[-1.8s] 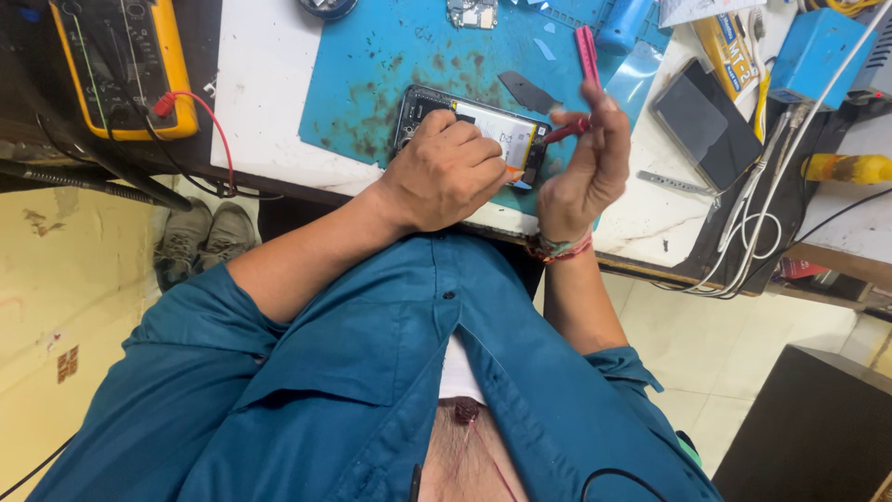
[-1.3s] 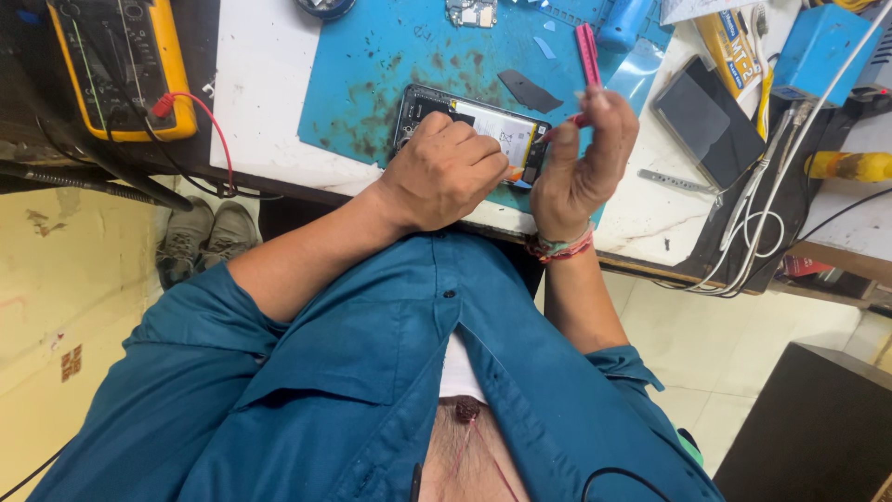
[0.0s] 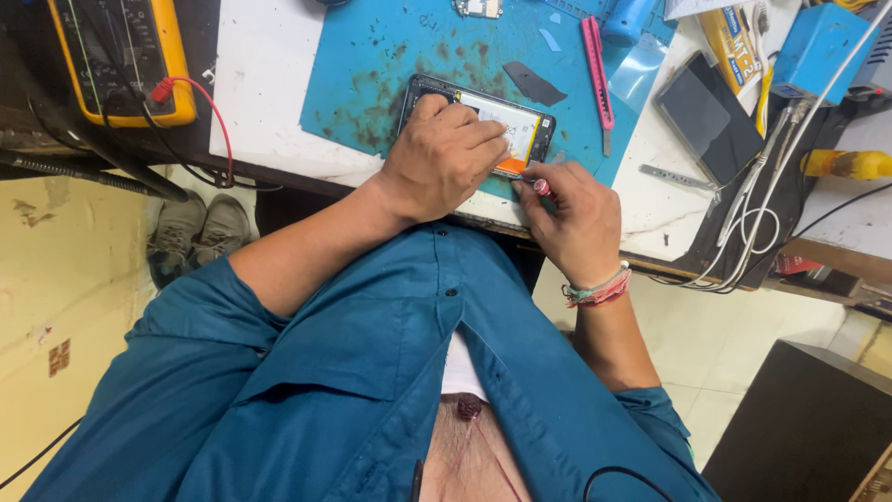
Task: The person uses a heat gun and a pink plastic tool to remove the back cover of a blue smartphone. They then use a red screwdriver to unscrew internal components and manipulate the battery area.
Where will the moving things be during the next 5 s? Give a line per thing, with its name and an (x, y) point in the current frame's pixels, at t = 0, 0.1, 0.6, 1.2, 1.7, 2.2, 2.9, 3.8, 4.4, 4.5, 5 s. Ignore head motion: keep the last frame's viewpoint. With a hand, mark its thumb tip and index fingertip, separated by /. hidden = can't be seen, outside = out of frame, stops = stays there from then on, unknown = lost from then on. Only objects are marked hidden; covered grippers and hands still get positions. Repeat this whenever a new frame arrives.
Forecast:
red precision screwdriver: (537, 184) (535, 182) (610, 135) (607, 155) (568, 183) (558, 179) (558, 178) (570, 174) (565, 182) (559, 191) (557, 176)
left hand: (496, 161)/(503, 144) (494, 160)/(501, 143) (492, 159)/(500, 146) (355, 65)/(354, 34) (475, 162)/(474, 139) (496, 190)/(496, 170) (499, 189)/(498, 170) (504, 196)/(502, 171) (502, 187)/(489, 178) stops
right hand: (517, 187)/(527, 176) (515, 185)/(528, 175) (580, 131)/(595, 136) (608, 147)/(674, 113) (568, 190)/(609, 175) (557, 184)/(576, 175) (567, 182)/(576, 157) (591, 182)/(633, 156) (579, 192)/(607, 178) (557, 187)/(578, 185) (567, 177)/(578, 165)

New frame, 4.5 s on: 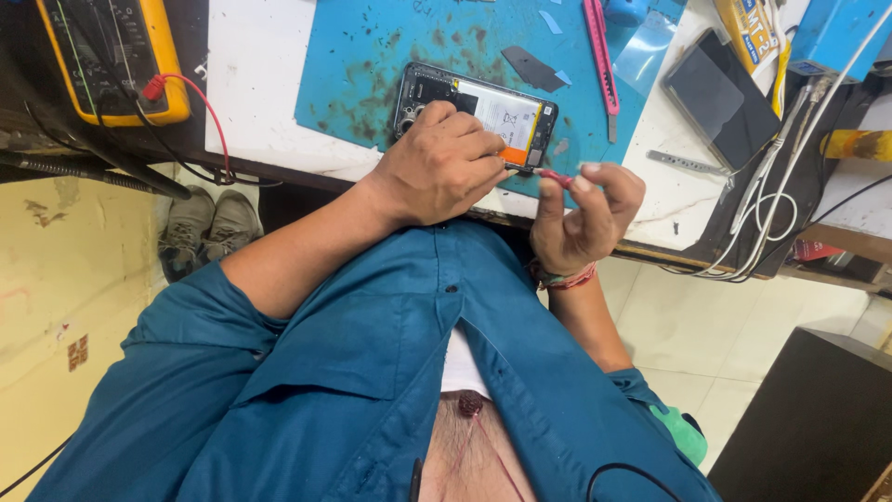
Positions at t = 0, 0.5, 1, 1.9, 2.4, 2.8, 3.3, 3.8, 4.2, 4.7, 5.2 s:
red precision screwdriver: (562, 179) (559, 163) (566, 166) (564, 161) (605, 162) (551, 169) (525, 163) (572, 134) (543, 142) (505, 159) hidden
left hand: (502, 177)/(489, 168) (501, 178)/(488, 169) (501, 178)/(488, 169) (500, 178)/(487, 169) (496, 176)/(485, 167) (498, 179)/(488, 168) (498, 177)/(487, 170) (485, 159)/(494, 134) (482, 154)/(491, 133) (429, 133)/(420, 138) (321, 53)/(326, 4)
right hand: (559, 175)/(581, 172) (569, 164)/(580, 151) (579, 173)/(598, 155) (581, 168)/(598, 144) (617, 175)/(670, 155) (534, 175)/(548, 137) (530, 179)/(534, 157) (519, 138)/(557, 131) (508, 132)/(534, 127) (508, 162)/(494, 151) (543, 111)/(562, 67)

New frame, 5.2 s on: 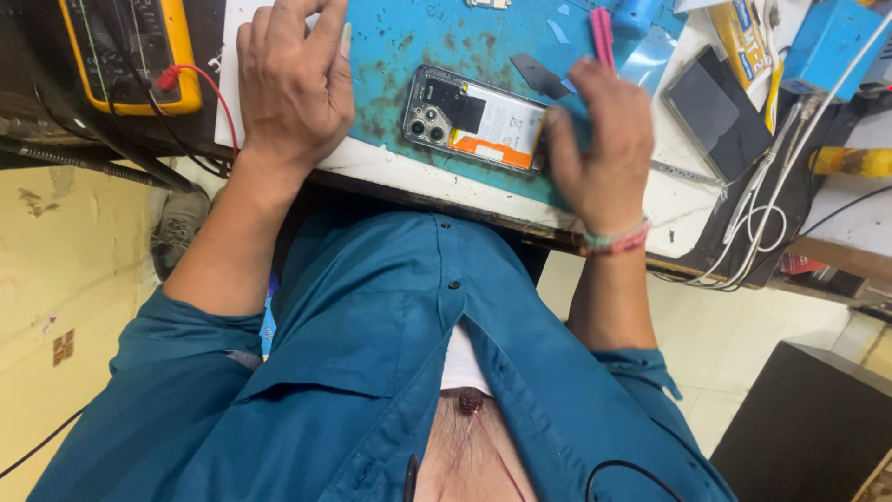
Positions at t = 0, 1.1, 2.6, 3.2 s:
blue smartphone with back cover removed: (481, 120) (453, 130) (450, 173) (446, 100)
left hand: (336, 48)/outside (477, 164)/(490, 143) (473, 172)/(487, 157) (468, 131)/(476, 108)
right hand: (552, 114)/(573, 71) (496, 175)/(556, 153) (513, 170)/(537, 171) (525, 140)/(552, 139)

